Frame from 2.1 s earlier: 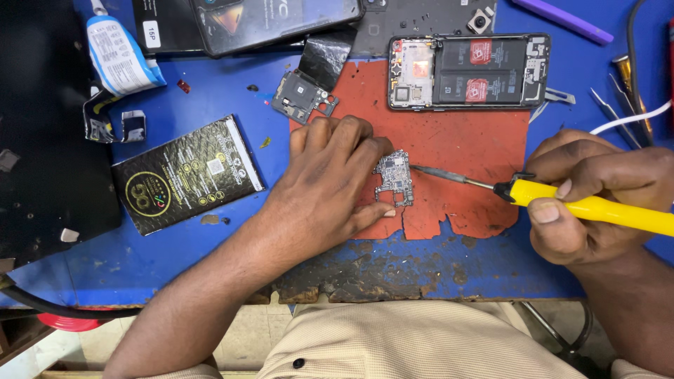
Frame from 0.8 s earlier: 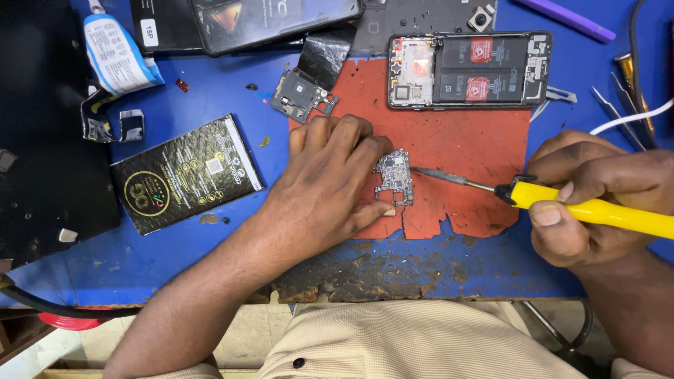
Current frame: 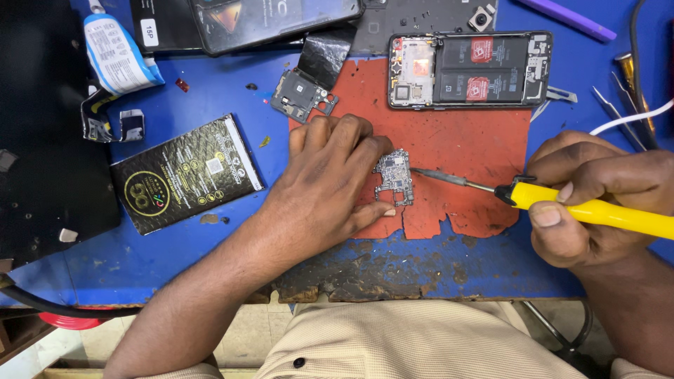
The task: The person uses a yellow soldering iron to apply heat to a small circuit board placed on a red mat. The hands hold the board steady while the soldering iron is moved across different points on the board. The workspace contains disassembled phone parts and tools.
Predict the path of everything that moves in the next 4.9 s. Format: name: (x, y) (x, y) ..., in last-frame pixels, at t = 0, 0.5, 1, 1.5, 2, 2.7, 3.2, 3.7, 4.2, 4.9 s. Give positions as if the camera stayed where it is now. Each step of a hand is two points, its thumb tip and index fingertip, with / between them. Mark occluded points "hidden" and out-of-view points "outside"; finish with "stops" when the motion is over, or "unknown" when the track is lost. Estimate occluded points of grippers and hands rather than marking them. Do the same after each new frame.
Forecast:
yellow soldering iron: (574, 206) (582, 208) (592, 212) (585, 216) (576, 219) (571, 226) stops
left hand: (391, 219)/(388, 145) (390, 219)/(390, 147) (388, 205)/(380, 165) (392, 199)/(382, 163) (387, 197)/(391, 153) stops
right hand: (536, 198)/(567, 206) (553, 200)/(595, 187) (568, 205)/(607, 193) (557, 213)/(602, 198) (538, 206)/(588, 198) (533, 217)/(584, 212) (526, 224)/(573, 222) (526, 221)/(576, 227) (530, 221)/(580, 227) (525, 223)/(575, 232)

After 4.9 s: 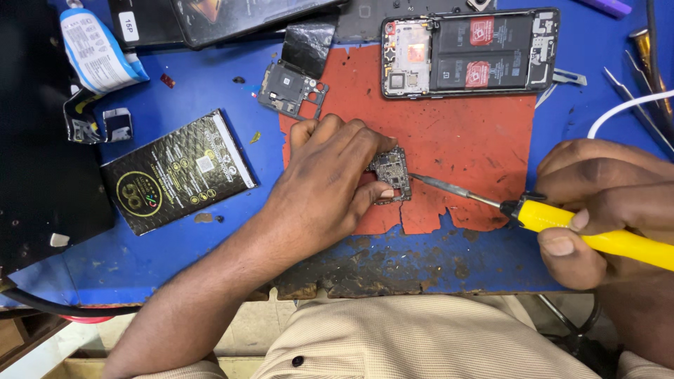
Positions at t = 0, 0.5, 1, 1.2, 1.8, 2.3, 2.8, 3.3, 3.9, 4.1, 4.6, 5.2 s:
yellow soldering iron: (578, 228) (578, 225) (580, 226) (580, 226) (587, 224) (588, 223) (594, 227) (591, 226) stops
right hand: (531, 221)/(585, 230) (535, 220)/(588, 225) (535, 218)/(589, 218) (537, 219)/(593, 219) (544, 218)/(586, 215) (549, 218)/(588, 214) (553, 212)/(596, 217) (552, 215)/(593, 217) (547, 215)/(588, 213) stops

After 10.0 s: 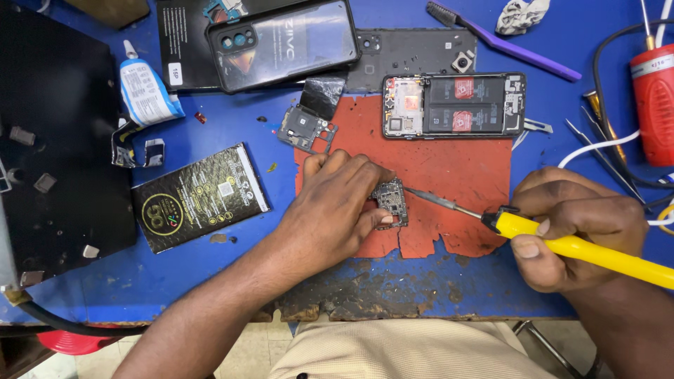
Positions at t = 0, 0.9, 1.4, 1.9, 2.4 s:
yellow soldering iron: (552, 240) (591, 213) (591, 124) (577, 186) (555, 195)
small circuit board: (390, 203) (390, 191) (399, 156) (392, 173) (387, 171)
left hand: (389, 220)/(390, 179) (389, 206)/(391, 168) (399, 146)/(398, 131) (391, 171)/(394, 149) (387, 165)/(382, 144)
right hand: (515, 234)/(550, 240) (577, 204)/(606, 190) (622, 103)/(616, 107) (568, 184)/(592, 166) (555, 197)/(577, 181)

